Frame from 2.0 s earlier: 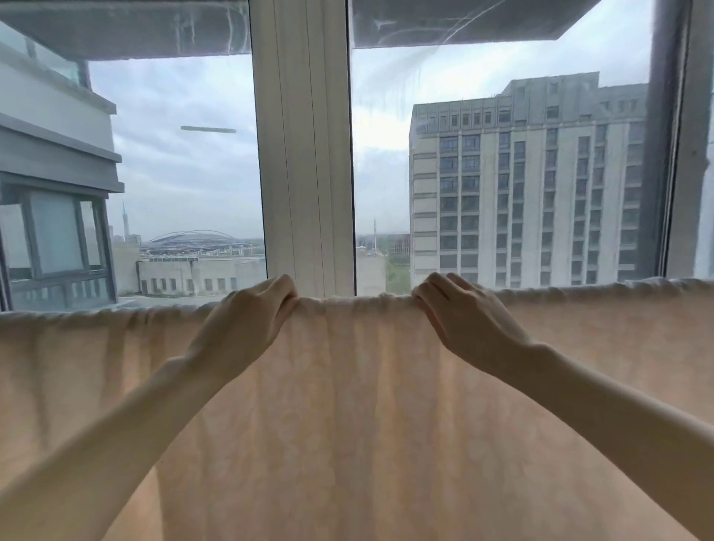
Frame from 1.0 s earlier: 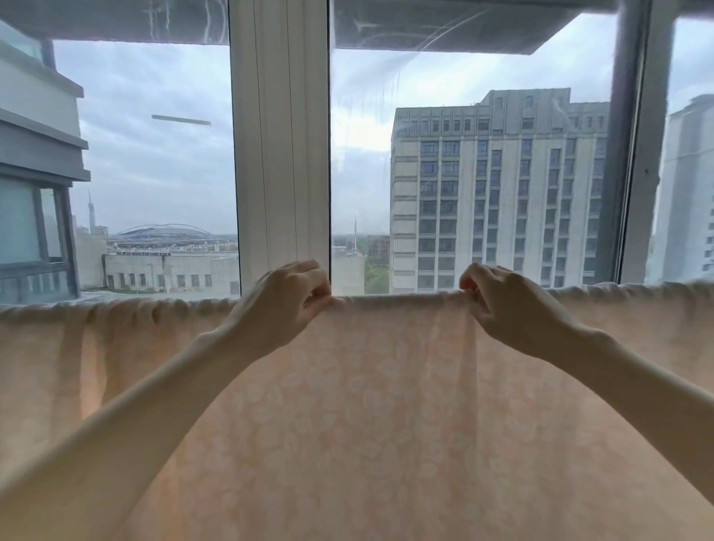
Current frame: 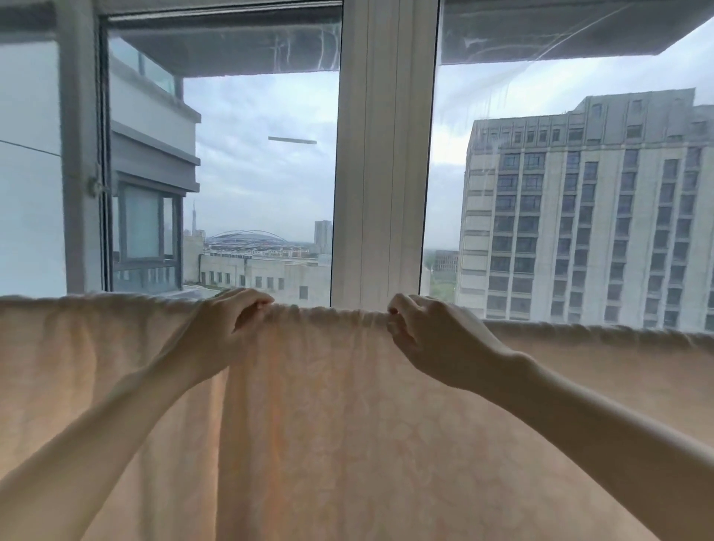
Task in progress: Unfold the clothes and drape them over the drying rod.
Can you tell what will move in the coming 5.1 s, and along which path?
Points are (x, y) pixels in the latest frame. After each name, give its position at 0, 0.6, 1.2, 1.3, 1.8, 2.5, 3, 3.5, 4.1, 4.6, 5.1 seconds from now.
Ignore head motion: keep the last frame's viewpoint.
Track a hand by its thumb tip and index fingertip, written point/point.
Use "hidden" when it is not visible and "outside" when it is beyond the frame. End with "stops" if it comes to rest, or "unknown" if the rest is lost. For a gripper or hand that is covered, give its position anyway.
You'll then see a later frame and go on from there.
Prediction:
peach floral bedsheet with navy trim: (351, 426) (192, 415) (209, 423) (214, 420) (215, 420) (226, 421) (158, 417) (69, 422) (40, 424) (25, 424) (6, 428)
left hand: (268, 310)/(275, 305) (153, 301)/(164, 302) (151, 287)/(153, 295) (174, 295)/(177, 299) (188, 300)/(191, 301) (151, 291)/(158, 301) (76, 302)/(93, 302) (27, 299)/(25, 301) outside outside outside
right hand: (389, 315)/(394, 315) (222, 312)/(239, 309) (346, 296)/(350, 308) (318, 298)/(322, 302) (289, 312)/(317, 321) (289, 305)/(314, 319) (158, 304)/(182, 302) (67, 299)/(88, 295) (26, 301)/(38, 297) outside outside

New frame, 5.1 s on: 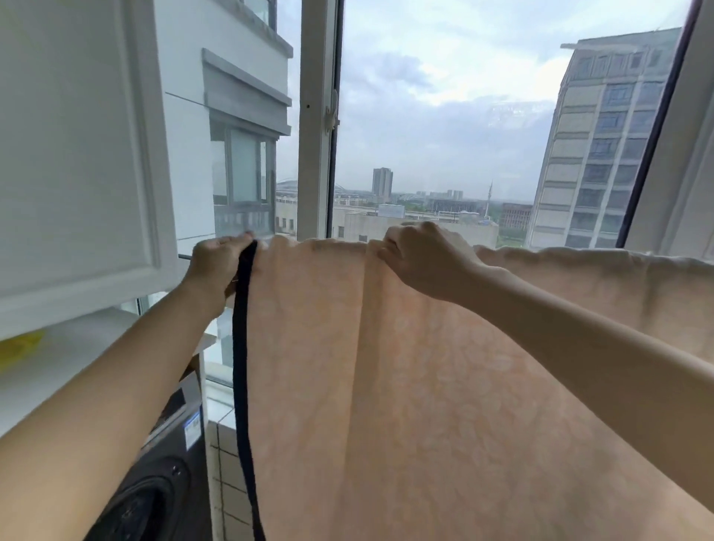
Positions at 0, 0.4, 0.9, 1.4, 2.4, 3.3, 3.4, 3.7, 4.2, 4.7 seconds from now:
peach floral bedsheet with navy trim: (463, 393) (443, 417) (427, 405) (444, 413) (429, 368) (635, 385) (654, 391) (684, 403) outside outside
left hand: (257, 232)/(255, 245) (253, 284)/(244, 291) (224, 358)/(216, 369) (309, 304)/(299, 298) (301, 237)/(310, 252) (580, 254)/(577, 250) (594, 252)/(595, 250) (587, 238)/(592, 245) (656, 208)/(656, 220) outside
right hand: (377, 242)/(400, 259) (366, 228)/(377, 239) (316, 235)/(326, 233) (325, 232)/(322, 231) (330, 238)/(339, 239) (652, 248)/(645, 250) (697, 256)/(691, 260) outside outside outside

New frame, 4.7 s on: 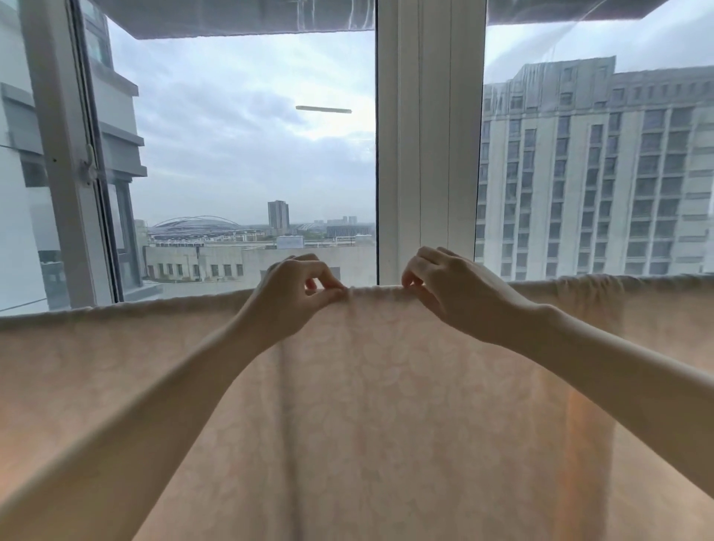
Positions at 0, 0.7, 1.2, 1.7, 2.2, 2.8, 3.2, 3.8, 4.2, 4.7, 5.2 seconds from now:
peach floral bedsheet with navy trim: (368, 413) (382, 448) (452, 426) (507, 389) (539, 394) (603, 384) (614, 378) (668, 380) (659, 373) (688, 377) outside
left hand: (350, 292)/(342, 293) (361, 281)/(364, 286) (384, 266)/(385, 277) (461, 273)/(447, 294) (450, 273)/(451, 302) (562, 273)/(556, 286) (542, 269)/(540, 282) (618, 273)/(615, 278) (582, 263)/(587, 269) (650, 272)/(629, 277) outside
right hand: (409, 285)/(409, 283) (421, 272)/(431, 274) (456, 282)/(453, 289) (503, 275)/(510, 281) (571, 262)/(569, 272) (623, 279)/(616, 282) (671, 261)/(669, 265) (708, 271)/(693, 272) (706, 263)/(699, 261) outside outside

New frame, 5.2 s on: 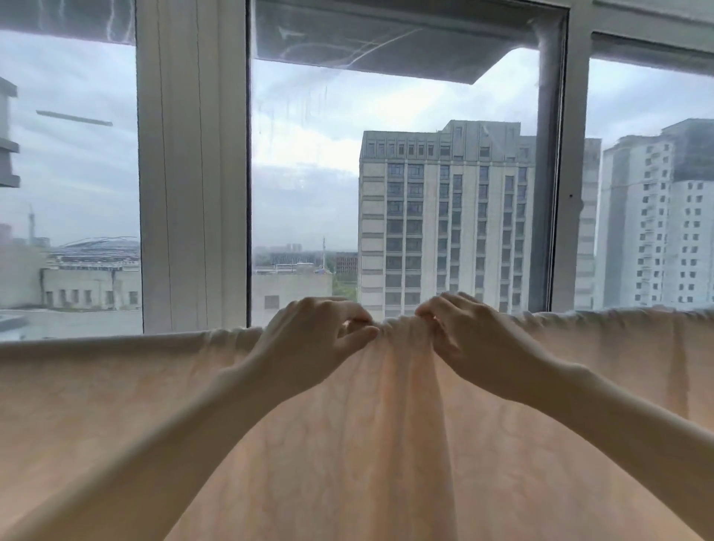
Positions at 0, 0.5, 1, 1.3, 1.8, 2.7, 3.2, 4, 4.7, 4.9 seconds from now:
peach floral bedsheet with navy trim: (379, 435) (412, 426) (440, 449) (459, 454) (497, 465) (584, 423) (623, 418) (647, 407) (674, 404) (682, 399)
left hand: (383, 324)/(374, 318) (365, 305)/(364, 313) (411, 316)/(400, 326) (454, 338)/(444, 322) (512, 321)/(502, 315) (559, 294)/(563, 302) (628, 300)/(617, 311) outside/(697, 306) outside outside
right hand: (424, 321)/(416, 317) (482, 296)/(488, 303) (458, 328)/(453, 327) (505, 334)/(504, 323) (591, 323)/(581, 315) (656, 277)/(652, 282) (673, 307)/(673, 314) outside outside outside

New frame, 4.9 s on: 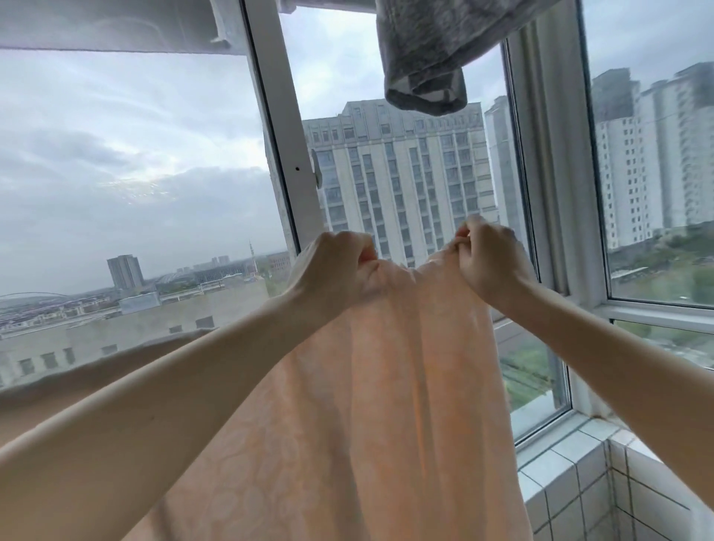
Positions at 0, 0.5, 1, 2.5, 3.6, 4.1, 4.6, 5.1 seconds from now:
peach floral bedsheet with navy trim: (329, 415) (368, 427) (371, 436) (160, 532) outside outside hidden hidden
left hand: (379, 261)/(374, 266) (436, 256)/(434, 263) (411, 271)/(408, 275) (148, 327)/(128, 346) outside outside unknown
right hand: (460, 235)/(459, 235) (452, 294)/(443, 281) (506, 313)/(506, 330) (246, 323)/(264, 335) outside outside outside outside

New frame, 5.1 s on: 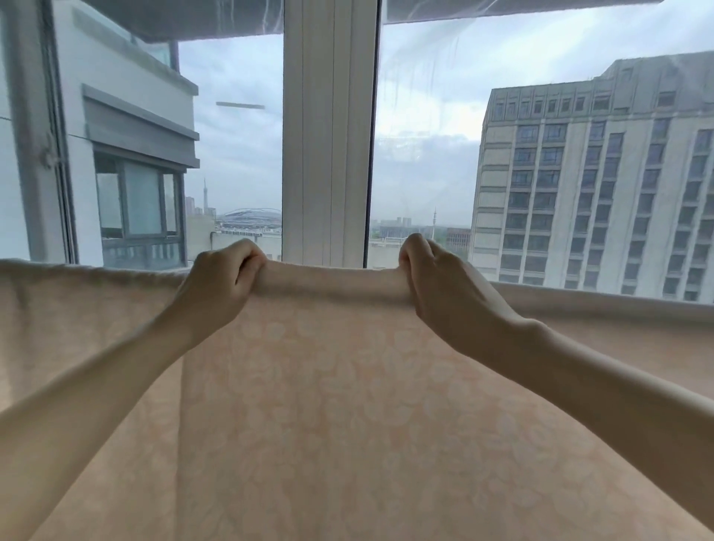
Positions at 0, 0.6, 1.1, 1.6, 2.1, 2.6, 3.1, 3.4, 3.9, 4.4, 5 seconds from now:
peach floral bedsheet with navy trim: (340, 407) (244, 395) (180, 378) (158, 370) (111, 366) (38, 351) (6, 355) outside outside outside outside
left hand: (260, 258)/(264, 269) (208, 287)/(226, 277) (177, 276)/(186, 283) (125, 285)/(135, 289) (96, 280)/(110, 261) (31, 251)/(53, 258) (5, 280)/(20, 258) outside outside outside outside
right hand: (423, 272)/(414, 273) (278, 292)/(287, 291) (264, 287)/(251, 291) (200, 304)/(199, 278) (173, 280)/(162, 280) (122, 260)/(122, 266) (50, 275)/(57, 267) (52, 267)/(57, 273) (1, 243)/(1, 251) outside outside

